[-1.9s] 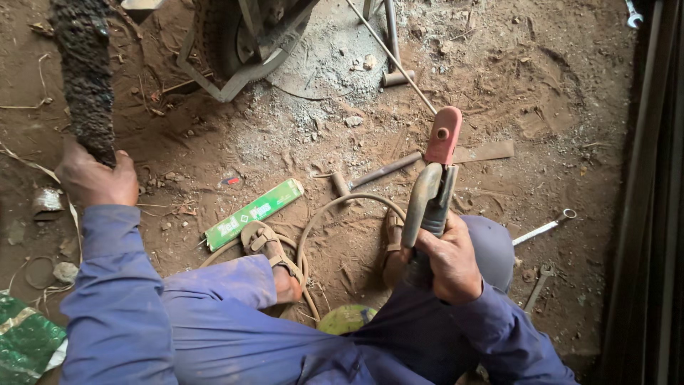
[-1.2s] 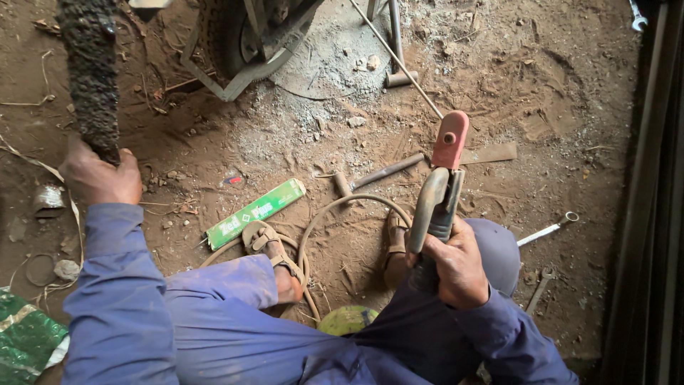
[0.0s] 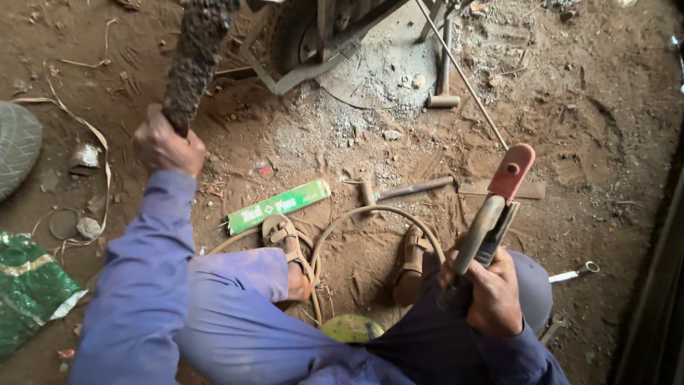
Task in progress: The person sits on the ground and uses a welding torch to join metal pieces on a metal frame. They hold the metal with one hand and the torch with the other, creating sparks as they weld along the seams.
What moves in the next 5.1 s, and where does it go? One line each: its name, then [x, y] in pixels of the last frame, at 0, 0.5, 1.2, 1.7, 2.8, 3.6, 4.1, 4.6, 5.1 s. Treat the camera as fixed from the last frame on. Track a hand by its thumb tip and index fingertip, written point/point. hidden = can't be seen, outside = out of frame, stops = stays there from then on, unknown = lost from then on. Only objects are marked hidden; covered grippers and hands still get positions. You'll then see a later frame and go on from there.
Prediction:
red-tipped welding electrode holder with rod: [494, 217] [487, 216] [494, 260] [486, 263] [493, 259] [484, 229] [477, 224] [479, 220] [475, 216]
long dark slag-crusted metal bar: [189, 77] [185, 72] [161, 69] [163, 71] [162, 73] [151, 61] [150, 61] [150, 61] [145, 52]
left hand: [180, 131]/[169, 120] [180, 133]/[161, 120] [169, 117]/[148, 100] [171, 115]/[147, 98] [173, 116]/[145, 98] [158, 120]/[147, 110] [158, 120]/[143, 106] [157, 122]/[144, 112] [158, 119]/[129, 100]
right hand: [460, 255]/[461, 253] [453, 252]/[452, 255] [463, 296]/[464, 290] [462, 302]/[463, 287] [460, 297]/[463, 281] [450, 263]/[453, 255] [446, 260]/[447, 250] [450, 256]/[448, 254] [445, 254]/[445, 247]

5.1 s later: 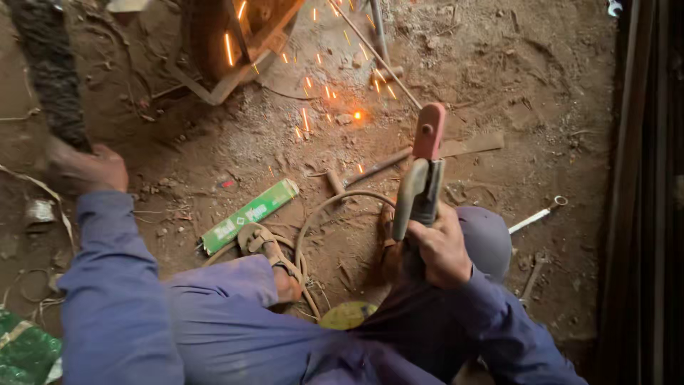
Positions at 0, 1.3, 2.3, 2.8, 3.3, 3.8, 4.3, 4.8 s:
red-tipped welding electrode holder with rod: [422, 178] [442, 181] [425, 185] [421, 187] [422, 188] [426, 189] [422, 188] [418, 183]
long dark slag-crusted metal bar: [56, 88] [66, 132] stops
left hand: [94, 154]/[56, 142] [434, 316]/[410, 291] [384, 257]/[377, 219] [381, 254]/[378, 210] [382, 253]/[377, 210] [385, 255]/[380, 209] [382, 253]/[379, 209] [384, 249]/[378, 203]
right hand: [402, 220]/[401, 214] [415, 217]/[418, 215] [405, 224]/[403, 211] [399, 225]/[399, 213] [398, 227]/[397, 213] [404, 227]/[403, 213] [400, 227]/[399, 214] [398, 224]/[397, 211]

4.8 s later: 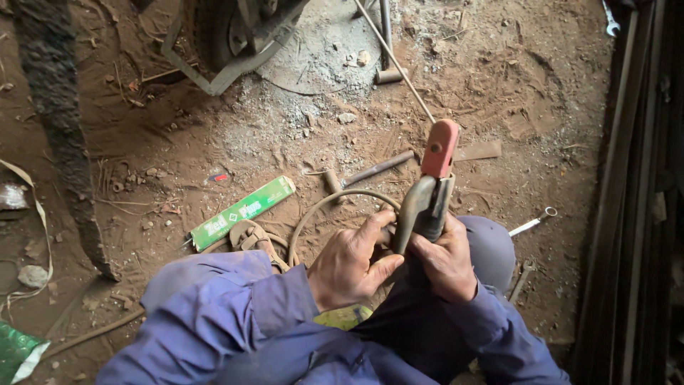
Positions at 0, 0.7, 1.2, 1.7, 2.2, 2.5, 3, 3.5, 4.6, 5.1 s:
long dark slag-crusted metal bar: [59, 120] [59, 120] [59, 120] [59, 120] [59, 120] [59, 120] [59, 120] [69, 75] [60, 64] [87, 65]
left hand: [398, 261]/[394, 213] [400, 265]/[399, 220] [396, 262]/[393, 215] [400, 265]/[399, 221] [399, 263]/[397, 218] [397, 262]/[395, 215] [273, 158]/[254, 128] [92, 116]/[48, 86] [78, 107]/[6, 67] [99, 116]/[55, 85]
right hand: [409, 233]/[407, 220] [413, 235]/[413, 224] [410, 235]/[410, 221] [410, 236]/[410, 223] [412, 236]/[411, 223] [407, 235]/[406, 222] [407, 234]/[405, 232] [412, 233]/[411, 228] [407, 237]/[407, 234] [409, 233]/[409, 226]

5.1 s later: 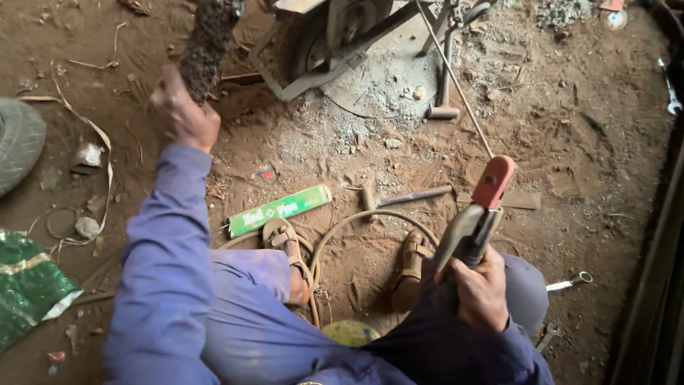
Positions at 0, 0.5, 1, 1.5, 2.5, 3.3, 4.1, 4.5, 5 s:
long dark slag-crusted metal bar: [202, 59] [190, 66] [207, 68] [195, 69] [192, 72] [187, 75] stops
left hand: [197, 101]/[175, 70] [183, 109]/[162, 70] [195, 119]/[172, 88] [186, 119]/[170, 92] [188, 118]/[174, 102] [183, 116]/[172, 95] [190, 114]/[177, 104] [186, 120]/[177, 104] [187, 120]/[175, 102]

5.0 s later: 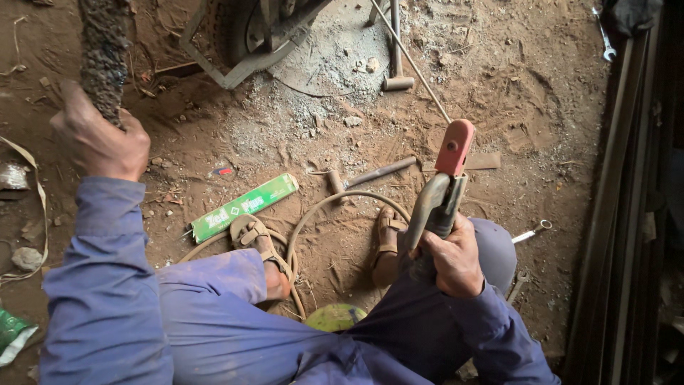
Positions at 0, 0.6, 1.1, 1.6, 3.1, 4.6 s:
long dark slag-crusted metal bar: [104, 73] [103, 63] [118, 73] [110, 65] [110, 80] [99, 77]
left hand: [112, 120]/[92, 101] [99, 111]/[91, 103] [112, 116]/[104, 103] [115, 114]/[98, 104] [115, 112]/[105, 105] [114, 127]/[92, 105]
right hand: [418, 230]/[417, 227] [418, 231]/[418, 229] [419, 229]/[417, 228] [422, 234]/[422, 229] [408, 219]/[406, 221] [405, 228]/[405, 230]

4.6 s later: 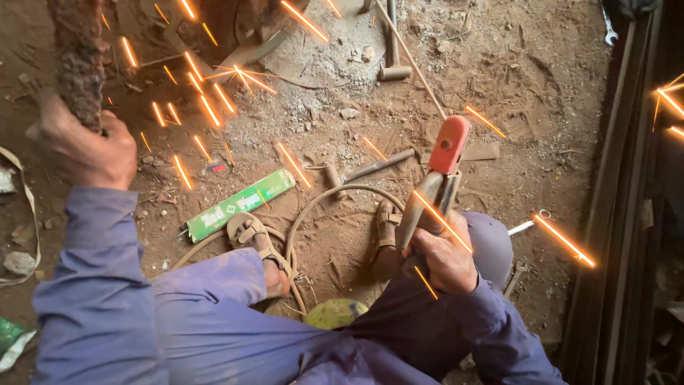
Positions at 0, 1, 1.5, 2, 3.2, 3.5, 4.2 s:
left hand: [101, 128]/[76, 105] [99, 120]/[87, 107] [94, 122]/[79, 105] [94, 126]/[62, 99] [100, 123]/[65, 97] [96, 122]/[63, 93] [94, 122]/[76, 108]
right hand: [408, 229]/[407, 231] [407, 225]/[417, 220] stops

